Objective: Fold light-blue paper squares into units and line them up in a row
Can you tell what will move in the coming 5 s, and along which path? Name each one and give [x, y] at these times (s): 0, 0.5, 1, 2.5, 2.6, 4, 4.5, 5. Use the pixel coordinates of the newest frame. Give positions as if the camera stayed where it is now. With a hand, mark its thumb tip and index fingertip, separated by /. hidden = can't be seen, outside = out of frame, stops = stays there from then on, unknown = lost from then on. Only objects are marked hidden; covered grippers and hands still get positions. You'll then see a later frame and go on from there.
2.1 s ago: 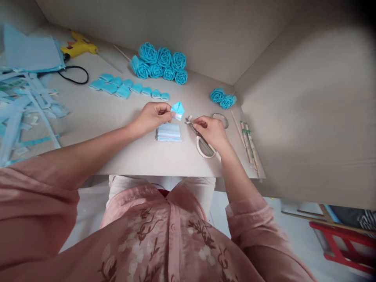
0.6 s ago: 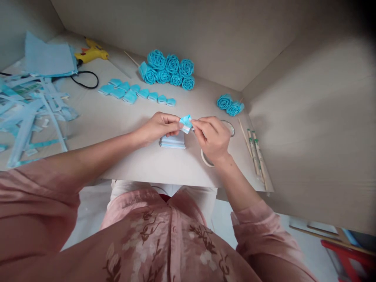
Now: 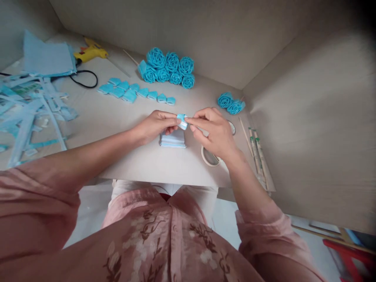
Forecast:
left hand: [184, 123]/[178, 129] [185, 120]/[175, 125] [184, 125]/[177, 127] [140, 83]/[139, 88] [137, 95]/[131, 100] [139, 104]/[135, 106] unknown
right hand: [193, 125]/[185, 121] [180, 120]/[179, 104] [187, 116]/[185, 106] [202, 103]/[199, 100] [202, 103]/[199, 100] [199, 105]/[196, 103] [199, 105]/[196, 104] [194, 110]/[189, 110]

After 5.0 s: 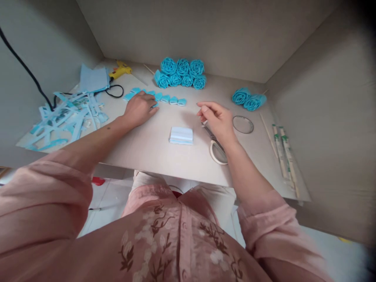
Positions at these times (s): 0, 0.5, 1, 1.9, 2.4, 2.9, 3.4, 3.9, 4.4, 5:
light-blue paper square: hidden hidden [180, 133] [188, 124] [192, 116] [183, 118] [182, 110] [183, 112] [182, 114] [186, 115]
right hand: [200, 108]/[196, 108] [184, 141]/[186, 140] [186, 136]/[186, 140] [191, 115]/[188, 119] [195, 111]/[198, 114] [187, 120]/[187, 121] [195, 114]/[193, 108] [192, 115]/[193, 117] [190, 116]/[192, 111] [186, 121]/[187, 106]

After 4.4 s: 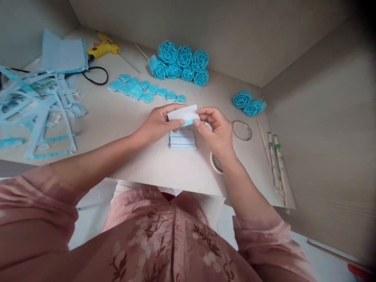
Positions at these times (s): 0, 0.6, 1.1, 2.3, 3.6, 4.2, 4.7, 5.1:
light-blue paper square: [183, 116] [188, 118] [189, 113] [186, 113] [193, 115] [191, 128] [189, 128] [187, 126]
left hand: [188, 123]/[189, 110] [190, 125]/[191, 100] [190, 121]/[182, 127] [190, 118]/[178, 128] [190, 117]/[183, 124] [194, 126]/[183, 134] [193, 122]/[183, 131] [188, 118]/[184, 125]
right hand: [193, 120]/[195, 113] [187, 126]/[189, 106] [189, 125]/[192, 104] [186, 129]/[184, 130] [189, 123]/[188, 111] [190, 121]/[192, 121] [197, 128]/[189, 125] [198, 116]/[192, 119]

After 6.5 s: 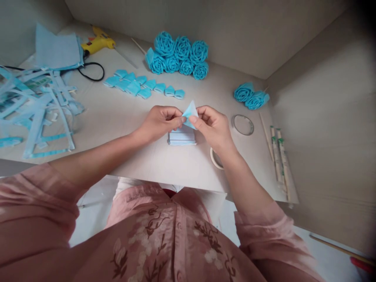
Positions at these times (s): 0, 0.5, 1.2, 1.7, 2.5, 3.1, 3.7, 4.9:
left hand: [188, 120]/[181, 126] [190, 117]/[180, 125] [190, 117]/[178, 123] [193, 118]/[180, 126] [194, 122]/[181, 126] [190, 128]/[180, 130] [191, 127]/[181, 130] [194, 120]/[182, 125]
right hand: [191, 114]/[194, 121] [198, 110]/[193, 109] [188, 120]/[190, 121] [188, 119]/[189, 105] [186, 121]/[186, 106] [184, 119]/[189, 119] [191, 116]/[189, 114] [201, 112]/[191, 107]

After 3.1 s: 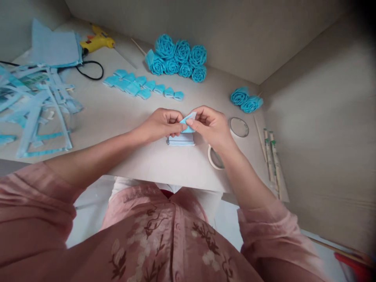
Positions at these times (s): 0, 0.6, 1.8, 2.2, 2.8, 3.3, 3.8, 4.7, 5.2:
light-blue paper square: [188, 121] [189, 121] [189, 121] [187, 118] [188, 122] [187, 116] [187, 115] stops
left hand: [189, 129]/[180, 130] [191, 128]/[181, 130] [194, 121]/[181, 126] [191, 119]/[181, 124] [193, 124]/[181, 129] [191, 119]/[181, 124] [195, 118]/[181, 125] [193, 118]/[180, 126] [190, 114]/[178, 122]
right hand: [184, 120]/[189, 120] [191, 117]/[188, 115] [201, 113]/[191, 108] [199, 112]/[192, 117] [192, 119]/[195, 124] [199, 112]/[190, 109] [191, 121]/[189, 111] [190, 123]/[187, 109] [190, 126]/[188, 112]

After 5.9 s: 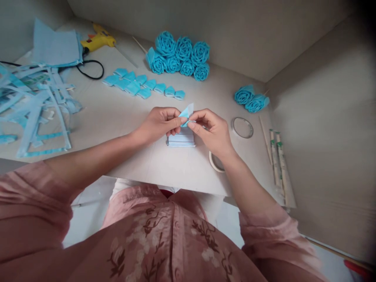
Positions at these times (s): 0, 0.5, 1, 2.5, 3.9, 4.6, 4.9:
light-blue paper square: [186, 115] [189, 117] [187, 116] [188, 121] stops
right hand: [187, 123]/[189, 120] [186, 124]/[192, 101] [191, 121]/[191, 105] [203, 110]/[189, 112] [194, 116]/[191, 126] [190, 119]/[194, 126] [189, 119]/[193, 127]

